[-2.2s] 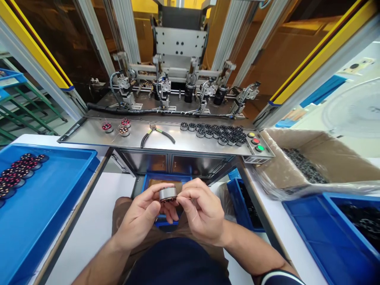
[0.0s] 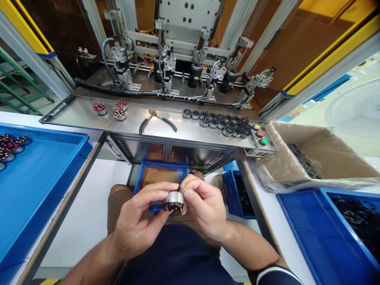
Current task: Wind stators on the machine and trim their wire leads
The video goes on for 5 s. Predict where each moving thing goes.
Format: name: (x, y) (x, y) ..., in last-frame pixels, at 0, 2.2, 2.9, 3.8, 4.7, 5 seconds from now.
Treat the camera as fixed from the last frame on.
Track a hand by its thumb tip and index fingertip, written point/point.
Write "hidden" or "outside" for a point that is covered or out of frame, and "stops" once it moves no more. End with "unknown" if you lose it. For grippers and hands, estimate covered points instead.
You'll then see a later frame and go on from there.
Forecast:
copper-wound stator: (174, 201) (159, 217) (160, 211) (167, 191) (175, 195) (175, 196)
left hand: (167, 212)/(166, 196) (125, 203)/(165, 198) (146, 184)/(179, 202) (168, 205)/(167, 184) (170, 220)/(156, 159) (168, 216)/(164, 180)
right hand: (185, 191)/(184, 200) (178, 210)/(172, 211) (177, 208)/(173, 211) (184, 189)/(181, 194) (184, 213)/(167, 192) (175, 205)/(182, 187)

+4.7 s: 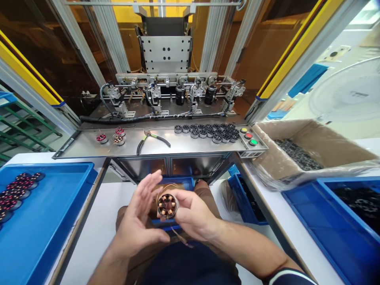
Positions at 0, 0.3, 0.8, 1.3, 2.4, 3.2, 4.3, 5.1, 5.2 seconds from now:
copper-wound stator: (167, 206) (168, 208) (166, 204) (165, 207) (145, 223) (110, 209) (143, 202) stops
green and black wire cutters: (150, 138) (150, 138) (150, 138) (150, 138) (150, 138) (147, 140) (175, 222) stops
left hand: (167, 231)/(150, 176) (165, 227)/(159, 195) (166, 216)/(164, 194) (165, 216)/(166, 199) (143, 231)/(146, 217) (114, 215)/(108, 200) (147, 208)/(141, 191) stops
right hand: (173, 220)/(161, 205) (169, 216)/(169, 198) (173, 215)/(172, 211) (196, 186)/(195, 194) (158, 230)/(161, 231) (140, 151)/(150, 138) (180, 243)/(163, 212) (180, 236)/(158, 213) (180, 237)/(159, 213)

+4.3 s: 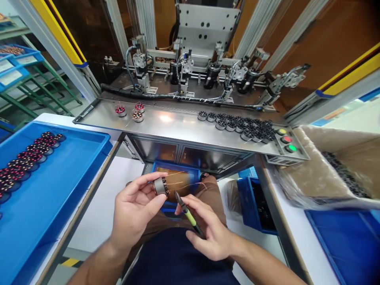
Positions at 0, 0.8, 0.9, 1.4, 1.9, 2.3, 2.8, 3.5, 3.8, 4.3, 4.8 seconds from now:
copper-wound stator: (161, 187) (161, 189) (160, 189) (160, 194) (162, 194) (163, 200) (165, 201) (163, 195) (163, 197) stops
green and black wire cutters: (188, 214) (186, 214) (187, 213) (185, 218) (186, 214) (184, 215) (191, 210) (195, 227) (193, 225) (193, 225) (199, 213)
left hand: (164, 194)/(160, 176) (165, 195)/(161, 177) (164, 196)/(159, 178) (157, 199)/(158, 189) (159, 199)/(162, 191) (160, 205)/(162, 196) (162, 211)/(164, 200) (157, 204)/(162, 196) (155, 208)/(155, 202) (155, 208)/(154, 201) (154, 202)/(162, 197)
right hand: (191, 235)/(180, 202) (192, 229)/(174, 202) (192, 229)/(176, 203) (193, 237)/(175, 203) (193, 229)/(176, 201) (191, 236)/(174, 200) (196, 227)/(182, 197) (211, 258)/(188, 213) (208, 256)/(182, 214) (204, 255)/(177, 225) (208, 251)/(192, 205)

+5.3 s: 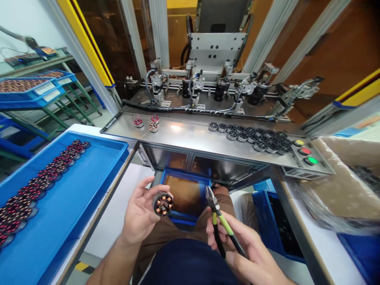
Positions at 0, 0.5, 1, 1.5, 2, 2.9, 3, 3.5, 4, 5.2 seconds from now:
copper-wound stator: (163, 203) (155, 208) (146, 206) (41, 207) hidden hidden hidden hidden hidden hidden
green and black wire cutters: (220, 221) (216, 221) (212, 191) (183, 125) (181, 127) (179, 126) (181, 129) (185, 130) stops
red-wound stator: (138, 123) (138, 123) (138, 123) (138, 123) (138, 123) (137, 123) (137, 124) (138, 149) (181, 191) (171, 203)
left hand: (160, 214)/(152, 179) (150, 217)/(148, 178) (140, 224)/(137, 185) (48, 197)/(41, 193) (72, 203)/(65, 196) (140, 117)/(138, 113) (141, 117)/(137, 111) (144, 154)/(105, 127) (176, 202)/(131, 191) (184, 215)/(161, 176)
right hand: (223, 252)/(210, 214) (220, 250)/(205, 214) (212, 207)/(202, 181) (182, 132)/(184, 121) (180, 132)/(184, 125) (177, 128)/(180, 122) (178, 128)/(181, 124) (171, 137)/(172, 127) (195, 191)/(183, 182) (218, 223)/(218, 223)

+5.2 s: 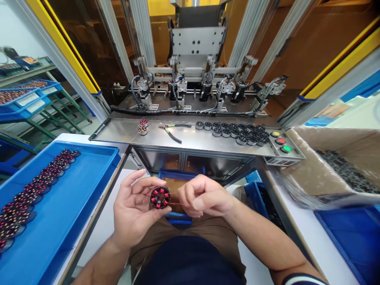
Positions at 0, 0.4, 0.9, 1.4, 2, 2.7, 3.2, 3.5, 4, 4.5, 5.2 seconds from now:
red-wound stator: (160, 198) (160, 193) (161, 189) (175, 201) (176, 202) (170, 198) (171, 206) (171, 205) (171, 206) (166, 203) (167, 204)
left hand: (170, 206)/(146, 172) (172, 190)/(142, 183) (175, 193)/(143, 168) (180, 216)/(166, 178) (178, 212)/(164, 182) (182, 218)/(172, 188) (174, 212)/(169, 194) (175, 210)/(170, 193) (178, 212)/(172, 194) (177, 210)/(170, 190) (175, 210)/(170, 190)
right hand: (197, 207)/(200, 209) (176, 232)/(177, 210) (178, 227)/(172, 224) (181, 203)/(188, 209) (193, 231)/(197, 206) (183, 207)/(189, 211) (182, 194)/(184, 202) (179, 208)/(183, 194) (183, 193)/(189, 201) (182, 207)/(185, 210) (184, 202)/(186, 207)

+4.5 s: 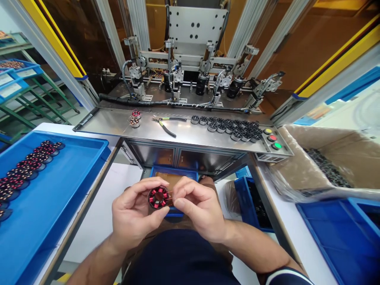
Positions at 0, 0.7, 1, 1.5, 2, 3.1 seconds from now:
red-wound stator: (159, 198) (159, 199) (157, 201) (159, 201) (167, 202) (167, 192)
left hand: (169, 206)/(163, 186) (167, 206)/(163, 186) (166, 211)/(167, 189) (167, 209)/(164, 187) (177, 218)/(177, 192) (167, 211)/(172, 180)
right hand: (175, 203)/(177, 206) (177, 199)/(179, 203) (174, 207)/(169, 199) (178, 214)/(170, 213) (175, 225)/(171, 210) (184, 193)/(178, 198)

